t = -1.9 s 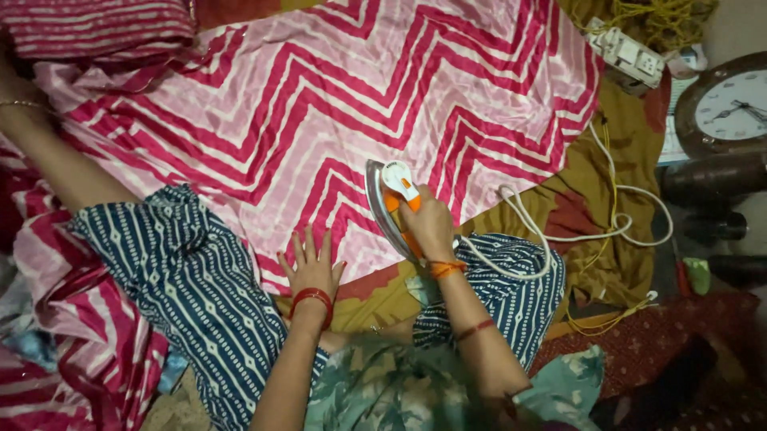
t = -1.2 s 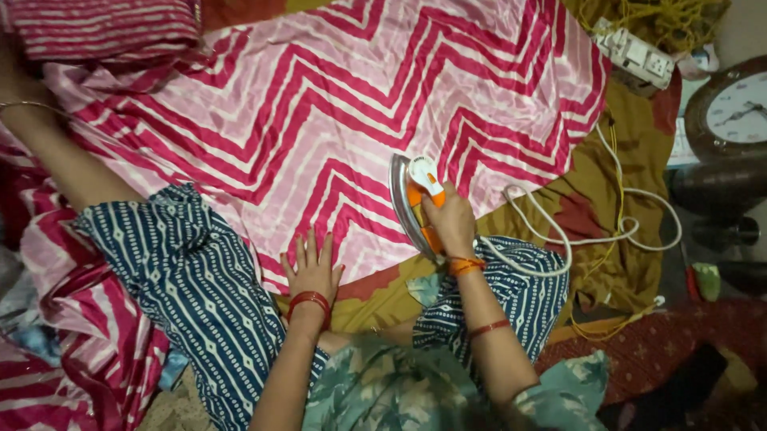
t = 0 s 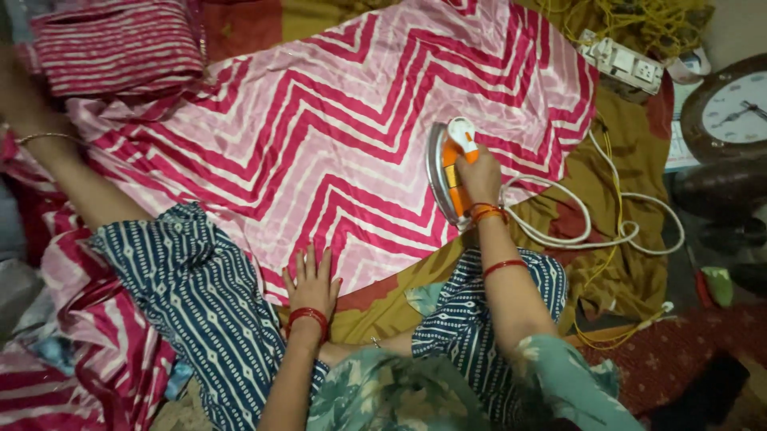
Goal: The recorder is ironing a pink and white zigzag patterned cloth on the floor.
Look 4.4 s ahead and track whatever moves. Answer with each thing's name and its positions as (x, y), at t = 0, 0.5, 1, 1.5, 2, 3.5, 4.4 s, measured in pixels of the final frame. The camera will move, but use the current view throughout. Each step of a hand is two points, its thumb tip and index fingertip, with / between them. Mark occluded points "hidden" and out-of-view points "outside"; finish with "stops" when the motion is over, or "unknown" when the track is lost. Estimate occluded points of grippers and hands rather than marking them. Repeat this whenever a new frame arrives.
orange and white electric iron: (452, 171) (453, 190) (458, 179) (429, 190) (433, 147) (364, 206) (318, 167)
left hand: (340, 280)/(327, 247) (343, 276)/(329, 245) (340, 273)/(330, 245) (362, 248)/(354, 219) (364, 249)/(355, 222) (327, 248)/(309, 223) (306, 244)/(278, 221)
right hand: (457, 156)/(470, 150) (460, 182)/(474, 176) (463, 169)/(475, 162) (431, 182)/(444, 175) (435, 132)/(446, 125) (360, 198)/(376, 183) (311, 156)/(323, 131)

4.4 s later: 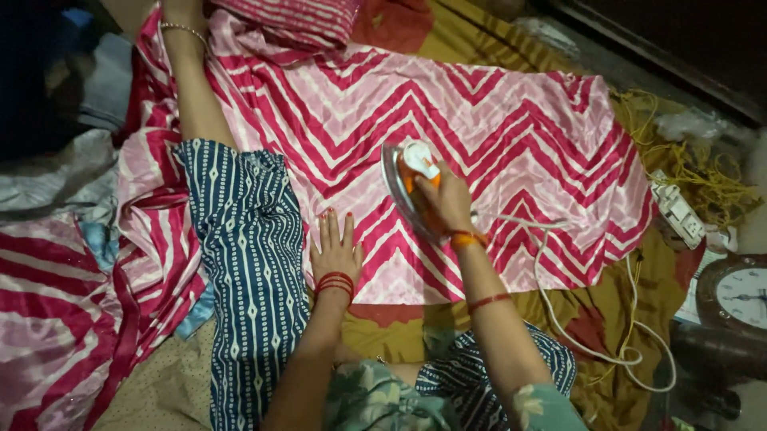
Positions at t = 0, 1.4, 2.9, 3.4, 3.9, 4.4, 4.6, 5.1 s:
orange and white electric iron: (415, 188) (375, 293) (377, 256) (395, 240) (418, 259) (435, 231) (439, 229) (455, 254)
left hand: (360, 245)/(348, 213) (308, 278)/(313, 232) (319, 274)/(329, 244) (329, 259)/(346, 230) (369, 280)/(372, 229) (385, 284)/(387, 232) (384, 284)/(388, 233) (403, 291)/(412, 240)
right hand: (417, 177)/(435, 162) (373, 292)/(393, 271) (377, 251)/(385, 234) (397, 233)/(412, 226) (422, 249)/(439, 241) (440, 221)/(455, 221) (445, 218)/(459, 219) (463, 247)/(477, 249)

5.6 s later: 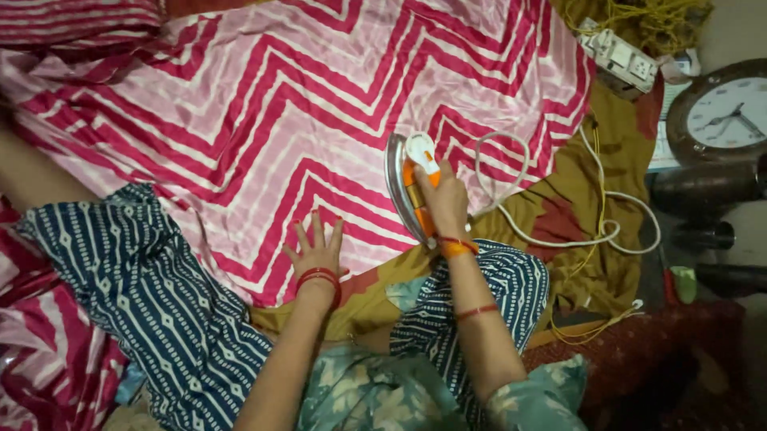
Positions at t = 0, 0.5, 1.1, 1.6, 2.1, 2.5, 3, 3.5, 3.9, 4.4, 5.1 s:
orange and white electric iron: (413, 186) (452, 162) (457, 187) (464, 149) (383, 213) (328, 139) (320, 190) (310, 121) (318, 127) (333, 119) (385, 159)
left hand: (352, 274)/(340, 217) (350, 271)/(344, 216) (345, 265)/(333, 229) (341, 261)/(330, 227) (293, 232)/(273, 204) (288, 220)/(266, 193) (279, 210)/(257, 180) (280, 195)/(257, 169) (286, 210)/(261, 183) (339, 217)/(325, 189) (338, 224)/(329, 194)
right hand: (418, 168)/(439, 165) (459, 143)/(478, 150) (461, 177)/(481, 175) (469, 125)/(485, 133) (386, 212)/(401, 191) (323, 123)/(342, 117) (314, 180)/(331, 159) (302, 100)/(324, 98) (309, 101)/(334, 103) (325, 94)/(349, 96) (384, 137)/(407, 140)

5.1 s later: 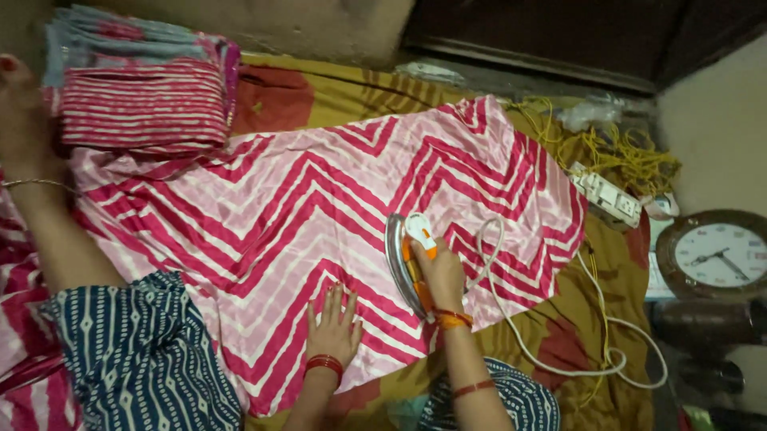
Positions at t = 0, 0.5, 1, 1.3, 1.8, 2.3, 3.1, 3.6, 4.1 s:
orange and white electric iron: (412, 262) (436, 191) (444, 262) (457, 254) (460, 237) (430, 286) (402, 296) (379, 277) (375, 291)
left hand: (359, 322)/(352, 290) (365, 313)/(358, 283) (360, 321)/(357, 290) (362, 319)/(359, 288) (363, 320)/(358, 289) (363, 324)/(356, 294) (343, 331)/(332, 300) (339, 323)/(326, 294) (329, 325)/(319, 295)
right hand: (413, 243)/(432, 247) (438, 170)/(452, 178) (451, 244)/(464, 247) (461, 236)/(477, 241) (466, 216)/(477, 222) (435, 285)/(447, 269) (403, 288)/(418, 271) (377, 270)/(393, 256) (373, 277)/(387, 262)

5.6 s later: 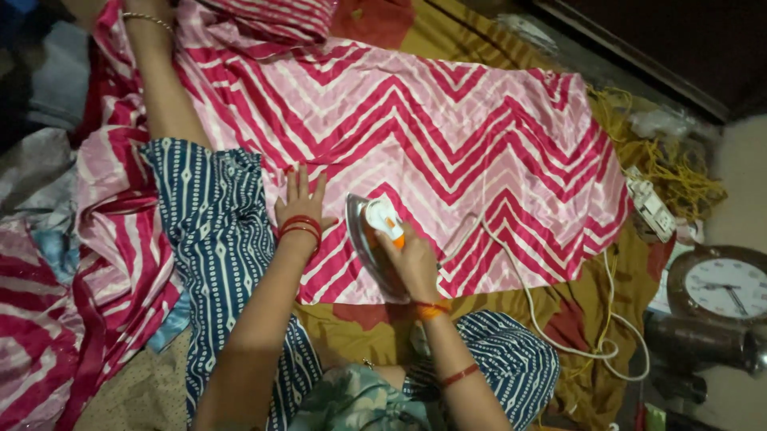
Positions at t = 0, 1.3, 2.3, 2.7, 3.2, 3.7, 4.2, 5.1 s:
orange and white electric iron: (379, 243) (381, 164) (355, 178) (352, 179) (341, 174) (334, 163) (337, 170) (318, 156)
left hand: (337, 223)/(323, 171) (304, 116)/(278, 77) (288, 107)/(292, 95) (280, 95)/(282, 89) (280, 99)/(282, 94) (275, 95)/(277, 90) (285, 111)/(287, 107) (284, 122)/(284, 111)
right hand: (378, 234)/(400, 226) (385, 155)/(402, 155) (359, 168)/(380, 169) (357, 173)/(376, 171) (341, 167)/(359, 159) (338, 158)/(361, 160) (337, 158)/(341, 159) (316, 138)/(332, 142)

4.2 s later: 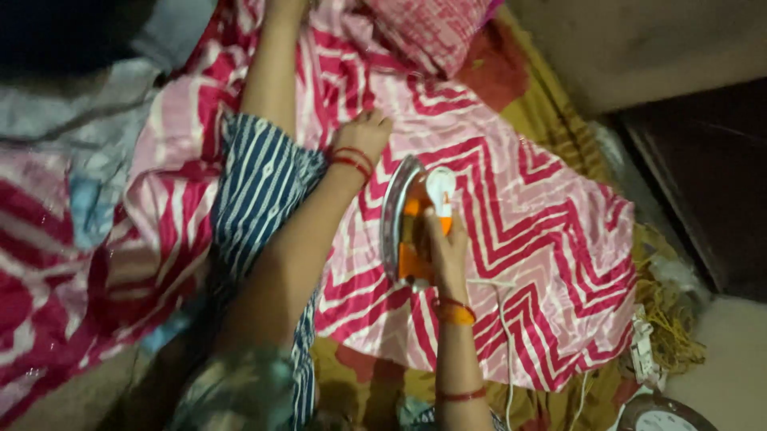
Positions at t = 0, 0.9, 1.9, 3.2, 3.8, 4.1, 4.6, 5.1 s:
orange and white electric iron: (416, 219) (400, 194) (445, 187) (468, 266) (507, 244) (494, 302) (532, 278) (514, 322)
left hand: (377, 126)/(380, 123) (371, 137)/(375, 125) (378, 155)/(386, 122) (418, 260)/(427, 229) (421, 265)/(429, 235) (416, 269)/(427, 239) (418, 269)/(429, 238) (428, 290)/(444, 264)
right hand: (424, 210)/(422, 209) (410, 177)/(417, 185) (460, 174)/(466, 181) (485, 261)/(485, 268) (528, 234)/(526, 242) (515, 294)/(515, 298) (553, 270)/(547, 279) (534, 316)/(540, 326)

